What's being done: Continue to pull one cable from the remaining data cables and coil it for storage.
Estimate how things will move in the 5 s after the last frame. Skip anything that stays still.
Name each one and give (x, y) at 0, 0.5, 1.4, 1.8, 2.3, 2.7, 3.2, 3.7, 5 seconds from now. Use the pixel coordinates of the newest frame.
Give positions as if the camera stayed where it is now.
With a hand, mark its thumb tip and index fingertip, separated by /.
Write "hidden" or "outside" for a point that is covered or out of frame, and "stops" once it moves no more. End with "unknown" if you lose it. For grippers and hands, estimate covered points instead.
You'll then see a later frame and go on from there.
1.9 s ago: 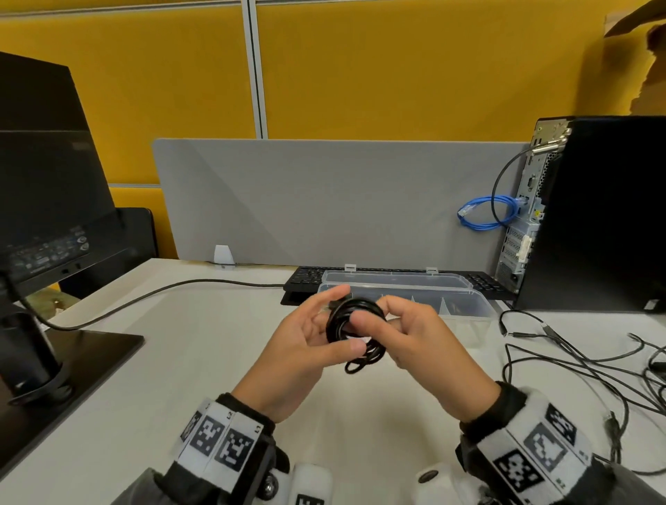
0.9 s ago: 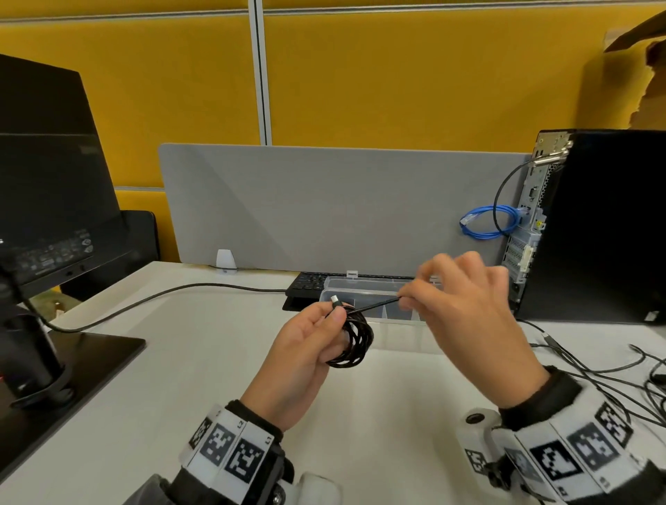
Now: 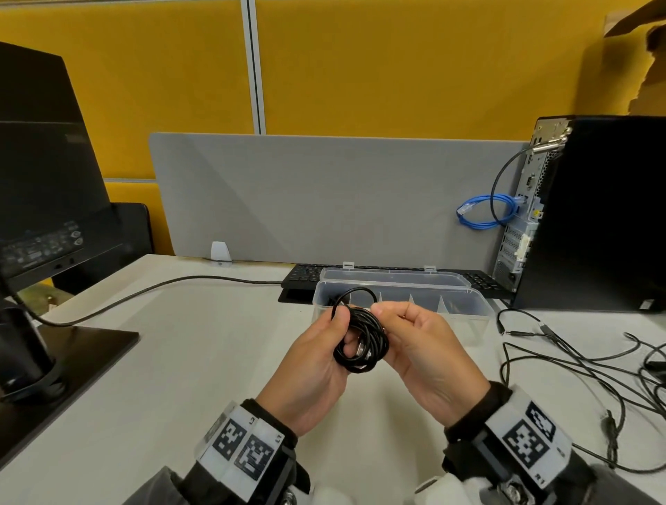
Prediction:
black data cable: (361, 335) (362, 341) (347, 326) (343, 321) (324, 310) (341, 313) (358, 322) (369, 326) (359, 332)
left hand: (343, 306)/(364, 314) (347, 312)/(376, 318) (338, 305)/(363, 301) (333, 303)/(355, 295) (310, 287)/(317, 288) (345, 314)/(344, 298) (348, 308)/(359, 299) (355, 307)/(367, 303) (355, 317)/(362, 317)
right hand: (374, 306)/(366, 309) (375, 314)/(395, 306) (349, 335)/(338, 331) (337, 349)/(337, 333) (367, 328)/(355, 322) (341, 334)/(348, 344) (397, 280)/(390, 285) (384, 286)/(371, 288) (355, 314)/(358, 320)

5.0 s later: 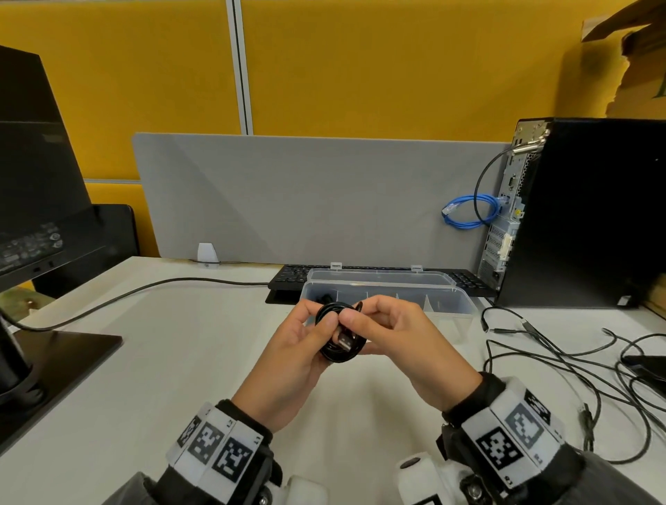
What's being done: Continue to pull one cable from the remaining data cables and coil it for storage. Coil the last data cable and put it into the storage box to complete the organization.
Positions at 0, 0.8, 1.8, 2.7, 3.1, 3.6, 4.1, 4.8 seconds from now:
black data cable: (340, 332) (327, 339) (334, 340) (356, 315) (359, 316) stops
black data cable: hidden hidden (578, 367) (578, 367) (578, 367) (547, 404) hidden hidden
left hand: (337, 317)/(345, 317) (360, 362)/(361, 347) (356, 363)/(360, 335) (338, 307)/(341, 307) (334, 308)/(338, 305) (333, 306)/(336, 303) (478, 292)/(486, 287) (354, 250)/(381, 274)
right hand: (337, 314)/(342, 320) (318, 335)/(321, 318) (328, 338)/(318, 330) (350, 302)/(358, 294) (339, 290)/(362, 303) (506, 348)/(486, 332) (508, 227)/(510, 236) (430, 318)/(410, 280)

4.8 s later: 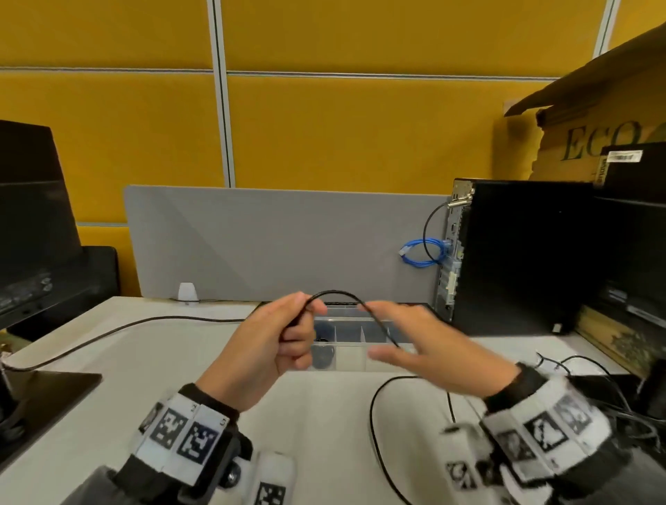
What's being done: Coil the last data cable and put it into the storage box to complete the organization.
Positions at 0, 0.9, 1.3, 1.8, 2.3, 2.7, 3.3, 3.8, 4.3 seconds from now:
black data cable: (380, 338) (296, 374) (308, 313) (288, 335) (264, 343) (274, 341) (278, 347) stops
left hand: (306, 293)/(326, 312) (291, 319)/(306, 311) (276, 318)/(273, 343) (287, 317)/(282, 349) (273, 313)/(305, 329) (280, 319)/(307, 321) (275, 321)/(302, 324) (309, 333)/(328, 379) (304, 383)/(316, 337)
right hand: (368, 345)/(356, 315) (307, 400)/(302, 420) (378, 317)/(395, 340) (332, 352)/(322, 320) (296, 367)/(299, 383) (300, 397)/(291, 404) (303, 415)/(297, 418) (326, 325)/(321, 333) (304, 389)/(303, 404)

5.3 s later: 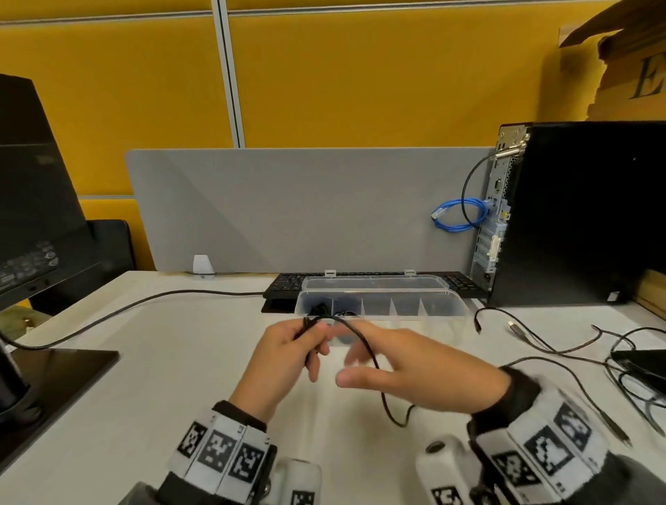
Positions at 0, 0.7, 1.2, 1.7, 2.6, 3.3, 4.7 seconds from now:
black data cable: (325, 329) (312, 338) (327, 341) (337, 352) (335, 352) (338, 334) (331, 329)
left hand: (322, 319)/(331, 345) (308, 297)/(352, 324) (322, 302)/(350, 328) (335, 331)/(358, 349) (347, 331)/(352, 340) (334, 317)/(330, 344) (332, 317)/(334, 333)
right hand: (330, 374)/(318, 337) (332, 380)/(330, 391) (354, 350)/(348, 353) (354, 328)/(353, 336) (346, 314)/(356, 345) (367, 305)/(353, 314) (365, 322)/(350, 317)

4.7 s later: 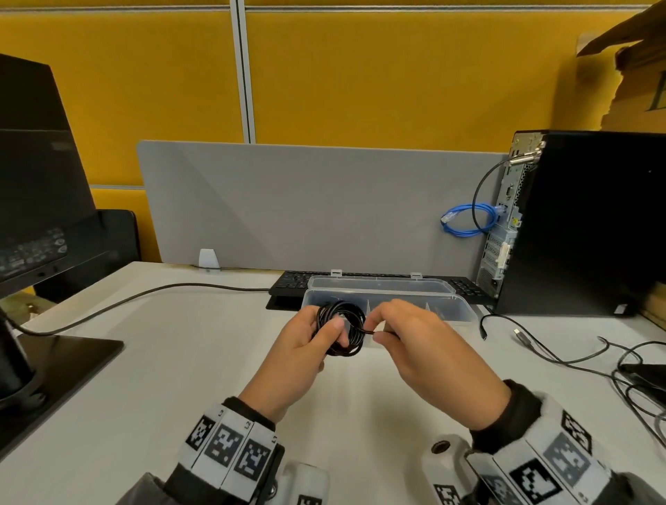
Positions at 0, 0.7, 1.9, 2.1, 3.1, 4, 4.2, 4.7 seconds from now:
black data cable: (340, 328) (363, 353) (355, 345) (354, 343) (349, 334) (357, 335) (346, 333) (330, 335)
left hand: (341, 316)/(343, 333) (361, 330)/(375, 335) (352, 330)/(364, 322) (352, 330)/(362, 317) (341, 318)/(351, 305) (356, 322)/(353, 314) (343, 315)/(348, 298) (346, 314)/(367, 321)
right hand: (375, 323)/(360, 318) (379, 307)/(367, 314) (352, 362)/(349, 317) (356, 365)/(346, 305) (350, 357)/(354, 307) (379, 342)/(383, 337) (359, 339)/(360, 328) (338, 339)/(341, 345)

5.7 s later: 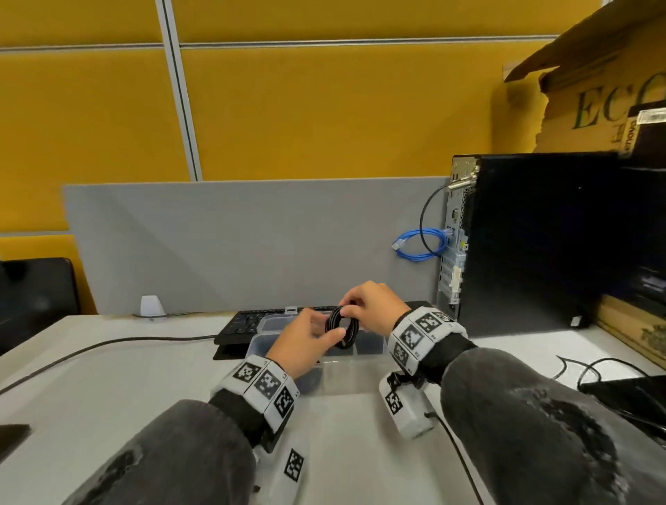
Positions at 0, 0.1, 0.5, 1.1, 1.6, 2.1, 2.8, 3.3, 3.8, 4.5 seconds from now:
black data cable: (342, 327) (345, 342) (341, 370) (339, 376) (339, 376) (339, 376) (339, 376) (339, 376) (339, 376) hidden
black data cable: hidden hidden hidden hidden hidden (405, 389) (328, 389) (271, 314) (307, 460) (263, 411)
left hand: (343, 330)/(328, 319) (344, 359)/(334, 345) (344, 364)/(340, 365) (345, 362)/(337, 364) (343, 361)/(338, 359) (390, 311)/(415, 329) (319, 349)/(341, 350) (53, 274)/(34, 294) (277, 351)/(288, 390) (263, 363)/(296, 417)
right hand: (341, 307)/(339, 307) (340, 325)/(339, 324) (338, 346)/(340, 341) (453, 315)/(462, 318) (481, 334)/(481, 324) (386, 298)/(406, 296) (345, 386)/(358, 410) (493, 356)/(490, 368) (284, 395)/(273, 362) (295, 372)/(286, 362)

